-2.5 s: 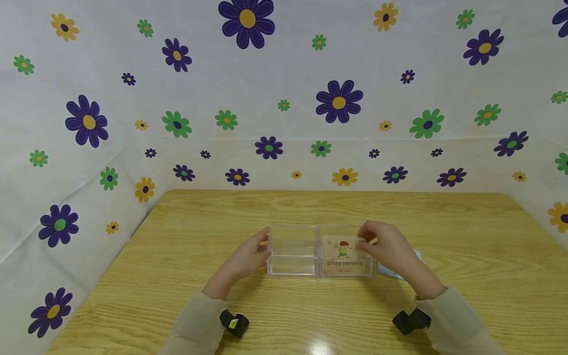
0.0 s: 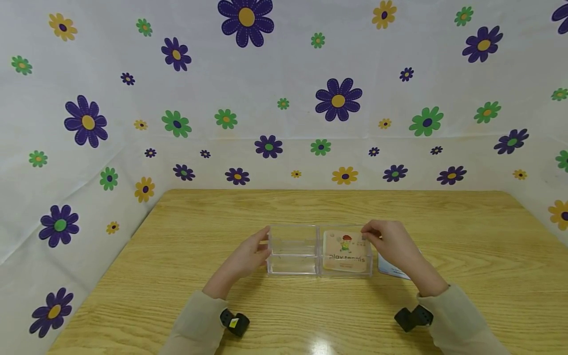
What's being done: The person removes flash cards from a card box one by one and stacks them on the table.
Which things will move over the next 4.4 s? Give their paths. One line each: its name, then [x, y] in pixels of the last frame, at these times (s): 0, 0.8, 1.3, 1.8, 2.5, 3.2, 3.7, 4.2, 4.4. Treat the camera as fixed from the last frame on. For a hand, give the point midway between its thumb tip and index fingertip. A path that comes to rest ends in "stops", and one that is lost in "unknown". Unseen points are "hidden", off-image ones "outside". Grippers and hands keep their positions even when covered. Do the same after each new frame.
peach 'play tennis' flash card: [346, 249] [348, 248] [349, 247] [350, 245] [351, 243] [352, 239] [355, 237] [359, 237] [362, 236]
right hand: [349, 231] [349, 230] [351, 228] [352, 227] [354, 223] [358, 220] [361, 218] [365, 218] [368, 218]

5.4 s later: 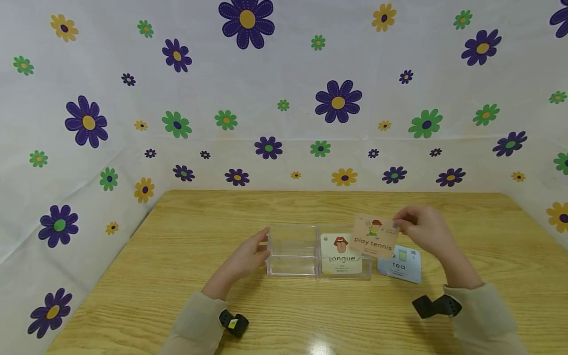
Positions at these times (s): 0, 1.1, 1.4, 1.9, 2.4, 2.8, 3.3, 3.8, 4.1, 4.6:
peach 'play tennis' flash card: [374, 237] [383, 239] [384, 240] [387, 241] [392, 241] [396, 241] [397, 244] [398, 248] [399, 250] [399, 254]
right hand: [378, 219] [387, 220] [388, 221] [390, 220] [394, 221] [397, 222] [398, 225] [398, 228] [398, 231] [398, 234]

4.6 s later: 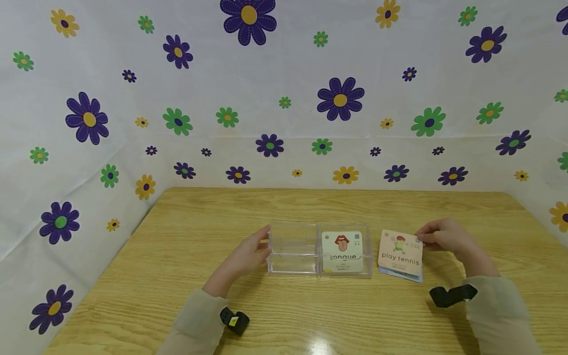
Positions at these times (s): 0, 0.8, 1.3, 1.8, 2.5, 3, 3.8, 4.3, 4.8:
right hand: [399, 233] [399, 238] [399, 240] [398, 242] [400, 242] [397, 243] [397, 246] stops

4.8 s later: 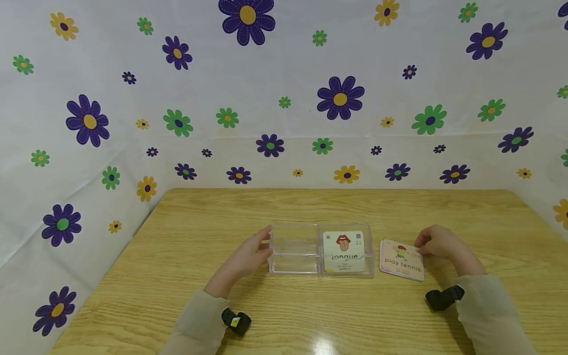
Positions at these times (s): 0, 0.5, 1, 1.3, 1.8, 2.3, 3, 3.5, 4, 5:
right hand: [401, 246] [398, 233] [377, 227] [364, 227] [349, 232] [347, 233] [346, 237] [346, 237] [347, 236] [348, 231]

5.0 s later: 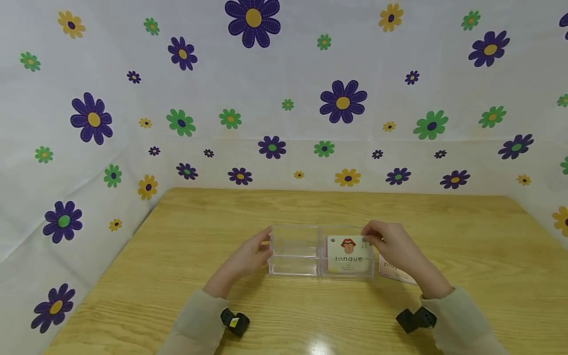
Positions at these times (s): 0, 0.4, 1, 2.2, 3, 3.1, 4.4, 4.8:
pale yellow 'tongue' flash card: [349, 253] [349, 251] [354, 242] [392, 239] [405, 255] [405, 256] [402, 262] [403, 262]
right hand: [349, 233] [350, 233] [359, 226] [398, 223] [405, 237] [405, 238] [400, 247] [402, 247]

